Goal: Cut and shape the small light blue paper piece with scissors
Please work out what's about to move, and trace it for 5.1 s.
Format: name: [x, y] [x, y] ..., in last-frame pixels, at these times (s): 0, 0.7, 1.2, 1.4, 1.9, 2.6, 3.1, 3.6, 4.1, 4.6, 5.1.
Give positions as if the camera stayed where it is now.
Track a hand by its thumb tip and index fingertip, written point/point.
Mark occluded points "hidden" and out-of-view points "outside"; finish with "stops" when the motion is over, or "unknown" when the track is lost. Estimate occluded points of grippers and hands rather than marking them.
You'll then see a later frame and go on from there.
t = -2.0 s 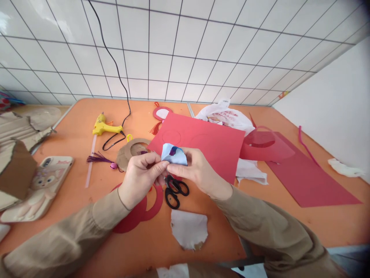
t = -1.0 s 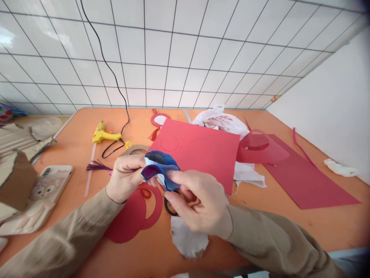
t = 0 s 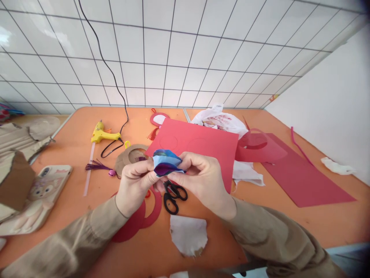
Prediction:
left hand: [164, 171]/[166, 177] [165, 170]/[166, 179] [165, 165]/[163, 177] [164, 165]/[161, 174] [168, 164]/[160, 168] [167, 160]/[156, 168] [166, 159]/[153, 165] [162, 157]/[152, 164] [165, 163]/[157, 165] [163, 161]/[155, 166] [166, 164]/[157, 169]
right hand: [166, 173]/[181, 178] [170, 166]/[189, 172] [167, 167]/[167, 144] [167, 167]/[167, 144] [169, 167]/[165, 147] [165, 170]/[164, 148] [166, 170]/[163, 148] [164, 168]/[165, 162] [166, 166]/[174, 168] [162, 173]/[166, 163] [167, 168]/[173, 171]

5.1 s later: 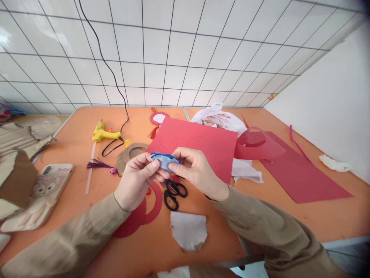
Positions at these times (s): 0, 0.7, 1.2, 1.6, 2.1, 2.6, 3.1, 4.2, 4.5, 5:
small light blue folded paper piece: [165, 161] [163, 164] [160, 171] [158, 169] [160, 172] [155, 170] [144, 158] [127, 152] [128, 151] [131, 152]
left hand: [166, 161]/[157, 166] [164, 156]/[161, 168] [175, 183]/[164, 173] [171, 182]/[163, 177] [173, 183]/[163, 177] [173, 181]/[165, 182] [162, 165]/[145, 176] [148, 156]/[130, 169] [147, 155]/[130, 170] [150, 155]/[130, 170]
right hand: [167, 165]/[173, 168] [165, 166]/[171, 168] [163, 175]/[173, 173] [166, 178]/[171, 172] [163, 183]/[172, 177] [166, 176]/[173, 178] [175, 199]/[176, 196] [172, 186]/[174, 182] [167, 177]/[171, 174] [175, 169]/[170, 170]

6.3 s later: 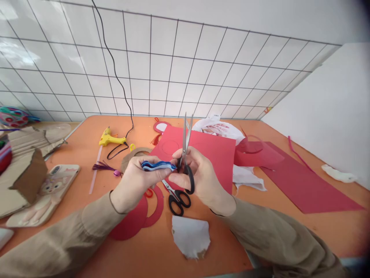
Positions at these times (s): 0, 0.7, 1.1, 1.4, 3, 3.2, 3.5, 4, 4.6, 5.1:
small light blue folded paper piece: [158, 165] [159, 167] [151, 155] [146, 151] [147, 154] [148, 155] [148, 155] [149, 155] [150, 158] [150, 160]
black-handled scissors: [184, 157] [188, 160] [178, 164] [166, 173] [166, 179] [166, 178] [166, 179] stops
left hand: [176, 170]/[164, 177] [179, 180]/[170, 178] [167, 159]/[155, 169] [162, 153]/[145, 168] [164, 158]/[145, 170] unknown
right hand: [165, 180]/[175, 159] [177, 172]/[178, 160] [171, 178]/[172, 168] [170, 188]/[167, 181] [164, 192]/[167, 186] [163, 191]/[167, 186] [161, 192]/[168, 187] [166, 190]/[168, 187] [160, 194]/[165, 186] [157, 195]/[162, 182]

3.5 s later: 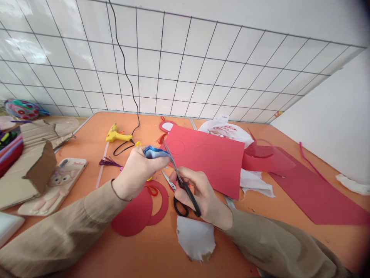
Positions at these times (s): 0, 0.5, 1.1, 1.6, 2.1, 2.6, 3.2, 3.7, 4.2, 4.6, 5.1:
left hand: [171, 159]/[154, 165] [173, 158]/[161, 165] [174, 159]/[160, 168] [174, 160]/[167, 165] [174, 162]/[165, 167] [175, 162]/[160, 169] [175, 161]/[152, 170] [171, 162]/[150, 168] [171, 160]/[150, 167] stops
right hand: [169, 191]/[175, 186] [174, 189]/[174, 186] [169, 193]/[172, 186] [164, 194]/[168, 181] [170, 194]/[172, 188] [175, 194]/[170, 188] [178, 196]/[174, 191] [179, 196]/[174, 191] [178, 194]/[178, 190] [175, 193]/[179, 190] [178, 195]/[184, 193]

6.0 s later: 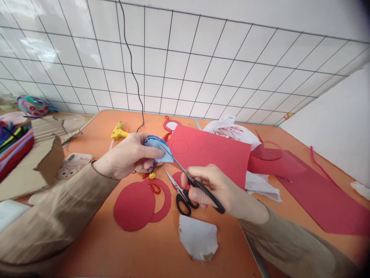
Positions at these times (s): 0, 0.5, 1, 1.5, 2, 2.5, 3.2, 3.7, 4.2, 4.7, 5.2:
left hand: [166, 156]/[159, 159] [167, 155]/[158, 159] [166, 156]/[158, 160] [164, 156]/[159, 150] [164, 156]/[159, 149] [162, 156]/[159, 151] [170, 159]/[154, 165] [172, 158]/[156, 164] [172, 157]/[158, 163] [172, 160]/[164, 167] [173, 160]/[157, 164]

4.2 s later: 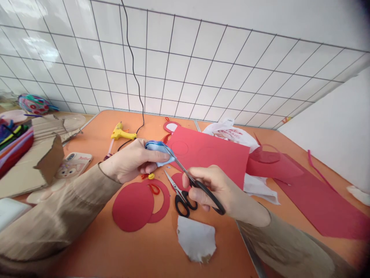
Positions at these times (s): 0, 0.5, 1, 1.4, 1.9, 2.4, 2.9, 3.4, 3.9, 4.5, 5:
left hand: [172, 157]/[158, 163] [171, 161]/[163, 167] [172, 161]/[157, 164] [175, 163]/[163, 168] [178, 154]/[164, 165] [177, 153]/[166, 165] [178, 154]/[170, 167] [176, 153]/[169, 166] [175, 152]/[168, 167] [173, 152]/[164, 167] [175, 154]/[170, 166]
right hand: [181, 195]/[193, 194] [180, 195]/[192, 194] [181, 196]/[191, 194] [178, 200]/[191, 195] [179, 192]/[188, 191] [179, 187]/[184, 186] [180, 188]/[182, 189] [181, 191]/[182, 189] [182, 191]/[182, 190] [182, 193]/[183, 191] [183, 199]/[183, 193]

